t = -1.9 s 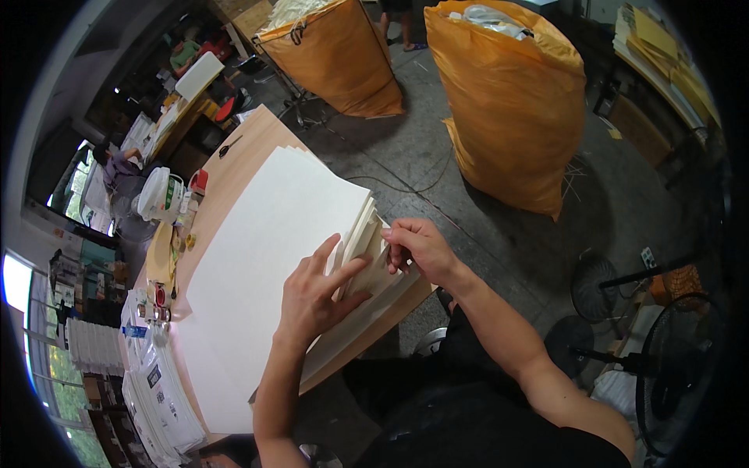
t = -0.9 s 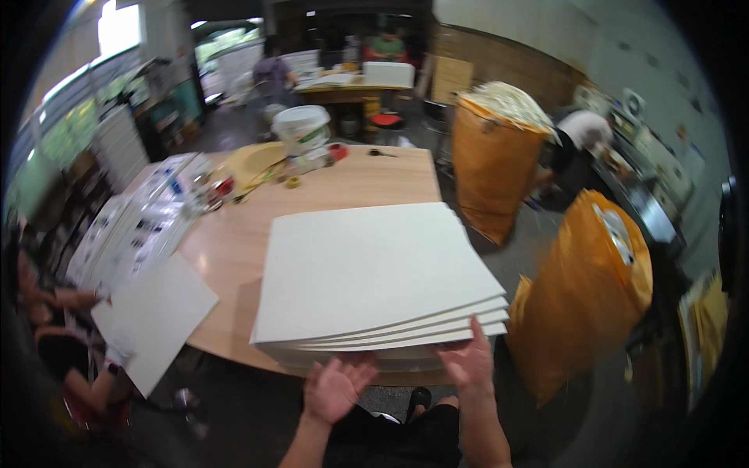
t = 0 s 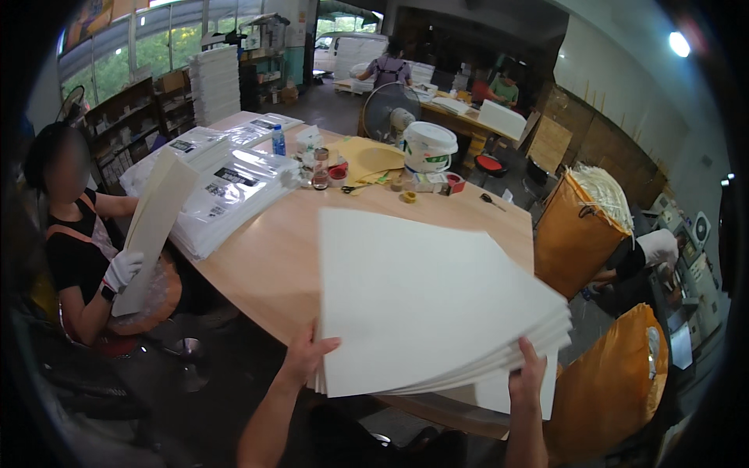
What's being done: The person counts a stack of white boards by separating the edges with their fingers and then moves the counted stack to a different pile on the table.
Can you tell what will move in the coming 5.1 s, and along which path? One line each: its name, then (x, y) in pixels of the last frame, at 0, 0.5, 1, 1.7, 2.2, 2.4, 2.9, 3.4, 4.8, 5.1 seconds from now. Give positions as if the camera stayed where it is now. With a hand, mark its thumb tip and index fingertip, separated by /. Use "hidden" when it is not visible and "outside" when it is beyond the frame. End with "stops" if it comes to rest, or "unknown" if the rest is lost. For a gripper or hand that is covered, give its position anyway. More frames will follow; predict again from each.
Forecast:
stack of white boards: (427, 302) (313, 260) (319, 276) (491, 364) stops
stack of white boards: (497, 392) (497, 392) (497, 392) (506, 344) (502, 340) (499, 339) (501, 339) stops
left hand: (339, 341)/(341, 317) (261, 321)/(263, 309) (251, 320)/(244, 310) (507, 397)/(514, 382) (498, 403)/(513, 386) (506, 390)/(522, 377) (504, 402)/(519, 384) (503, 398)/(521, 387) (504, 389)/(530, 378) (509, 386)/(525, 386)
right hand: (522, 341)/(528, 328) (384, 239)/(389, 239) (558, 416)/(556, 415) (548, 388)/(541, 399) (560, 384)/(550, 398) (551, 384)/(544, 399) (558, 384)/(546, 397) (557, 384)/(548, 399) (539, 401)/(537, 413) (546, 386)/(541, 400)

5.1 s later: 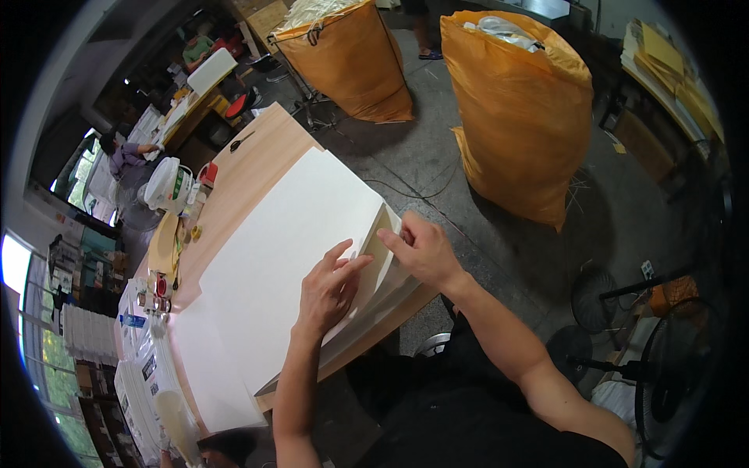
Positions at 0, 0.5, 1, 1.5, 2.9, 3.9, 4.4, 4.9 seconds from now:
left hand: (357, 275)/(368, 259) (376, 295)/(371, 259) (363, 285)/(371, 263) (373, 287)/(374, 260) (371, 289)/(376, 258) (358, 268)/(380, 251) (382, 289)/(380, 255) (364, 279)/(387, 253)
right hand: (386, 233)/(408, 242) (394, 220)/(402, 239) (392, 223)/(406, 241) (401, 218)/(408, 244) (397, 289)/(396, 271) (394, 228)/(406, 245) (397, 226)/(406, 244) (398, 235)/(412, 250)

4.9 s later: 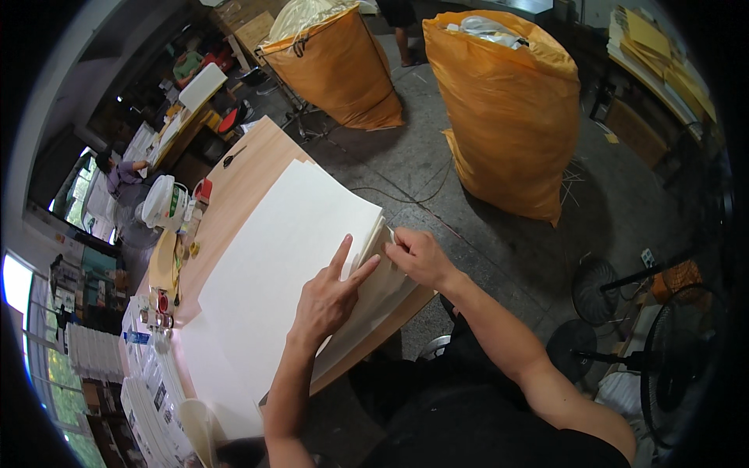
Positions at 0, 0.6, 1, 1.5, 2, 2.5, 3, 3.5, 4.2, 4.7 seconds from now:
left hand: (356, 287)/(376, 261) (358, 287)/(368, 263) (370, 297)/(371, 264) (364, 293)/(372, 265) (367, 296)/(372, 264) (371, 287)/(346, 243) (375, 286)/(355, 247) (371, 287)/(353, 245) (359, 276)/(384, 256) (375, 296)/(371, 266)
right hand: (385, 243)/(401, 256) (390, 236)/(401, 254) (387, 232)/(395, 251) (389, 230)/(400, 250) (396, 296)/(393, 284) (435, 260)/(429, 254) (477, 377)/(475, 382) (480, 365)/(480, 372) (389, 250)/(408, 249) (390, 237)/(401, 253)

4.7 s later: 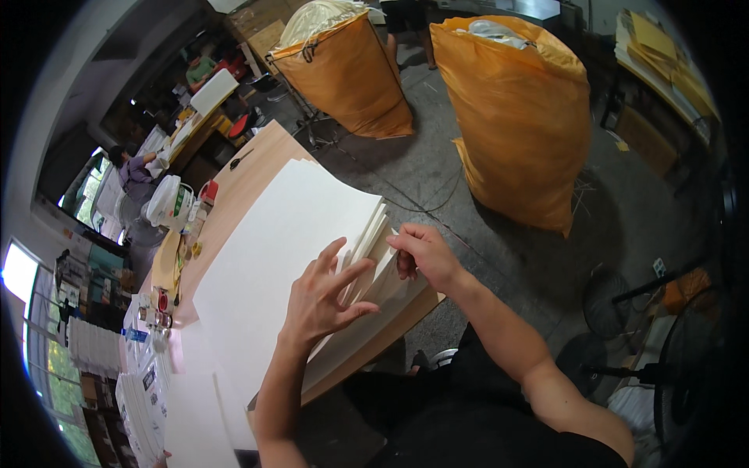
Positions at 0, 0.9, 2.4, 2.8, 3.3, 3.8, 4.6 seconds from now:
left hand: (373, 300)/(368, 267) (368, 297)/(380, 268) (361, 296)/(373, 266) (370, 300)/(374, 267) (354, 288)/(375, 264) (371, 301)/(376, 266) (328, 334)/(310, 299)
right hand: (390, 236)/(401, 253) (404, 224)/(409, 250) (392, 233)/(400, 254) (393, 235)/(401, 255) (393, 234)/(402, 253) (395, 232)/(406, 253) (377, 324)/(374, 283)

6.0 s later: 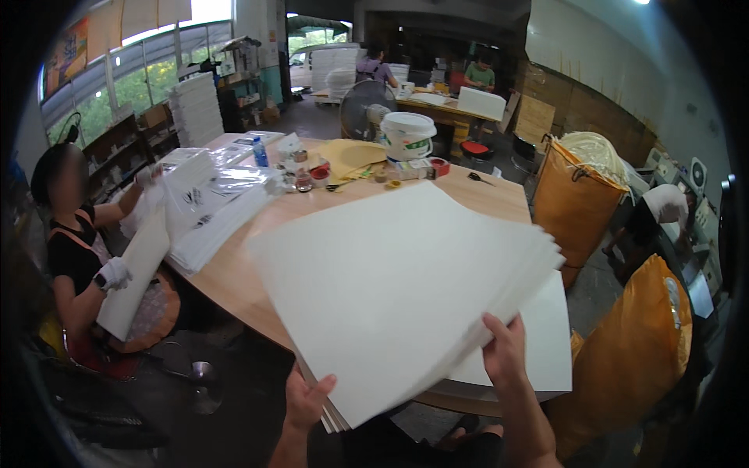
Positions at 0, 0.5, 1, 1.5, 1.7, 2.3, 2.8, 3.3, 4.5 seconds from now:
stack of white boards: (392, 292) (302, 261) (319, 265) (378, 287) stops
stack of white boards: (538, 339) (538, 339) (538, 339) (525, 326) (536, 323) (524, 319) (526, 318) (530, 320) (522, 316)
left hand: (332, 376)/(324, 350) (264, 315)/(268, 309) (267, 313)/(259, 303) (519, 363)/(532, 358) (524, 369)/(531, 359) (521, 367)/(536, 345) (524, 376)/(537, 359) (515, 381)/(539, 360) (515, 383)/(542, 363)
right hand: (486, 316)/(496, 297) (367, 252)/(375, 243) (582, 394)/(578, 394) (559, 385)/(563, 396) (570, 356)/(566, 373) (570, 355)/(565, 371) (571, 355)/(565, 371) (578, 353)/(570, 369) (526, 395)/(534, 386)

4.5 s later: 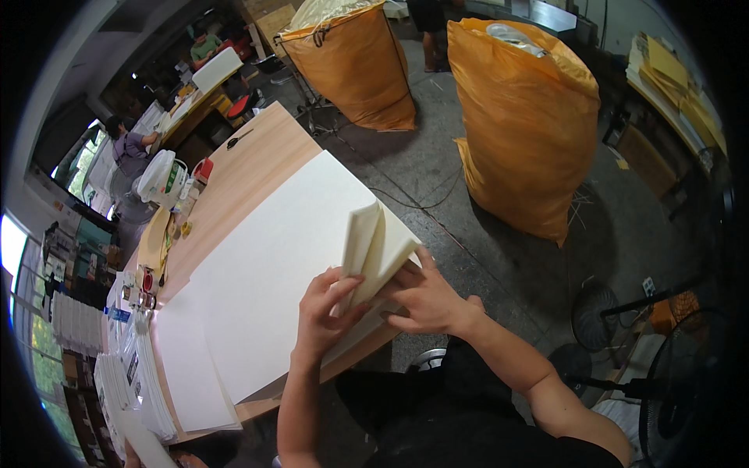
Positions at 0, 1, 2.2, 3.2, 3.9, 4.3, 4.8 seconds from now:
left hand: (365, 307)/(361, 273) (353, 287)/(369, 263) (374, 302)/(371, 271) (361, 291)/(369, 266) (368, 299)/(370, 270) (375, 296)/(377, 255) (365, 281)/(378, 247)
right hand: (383, 310)/(386, 292) (390, 232)/(405, 250) (398, 226)/(406, 248) (398, 233)/(410, 252) (414, 266)/(424, 262) (395, 304)/(388, 285) (411, 251)/(430, 259)

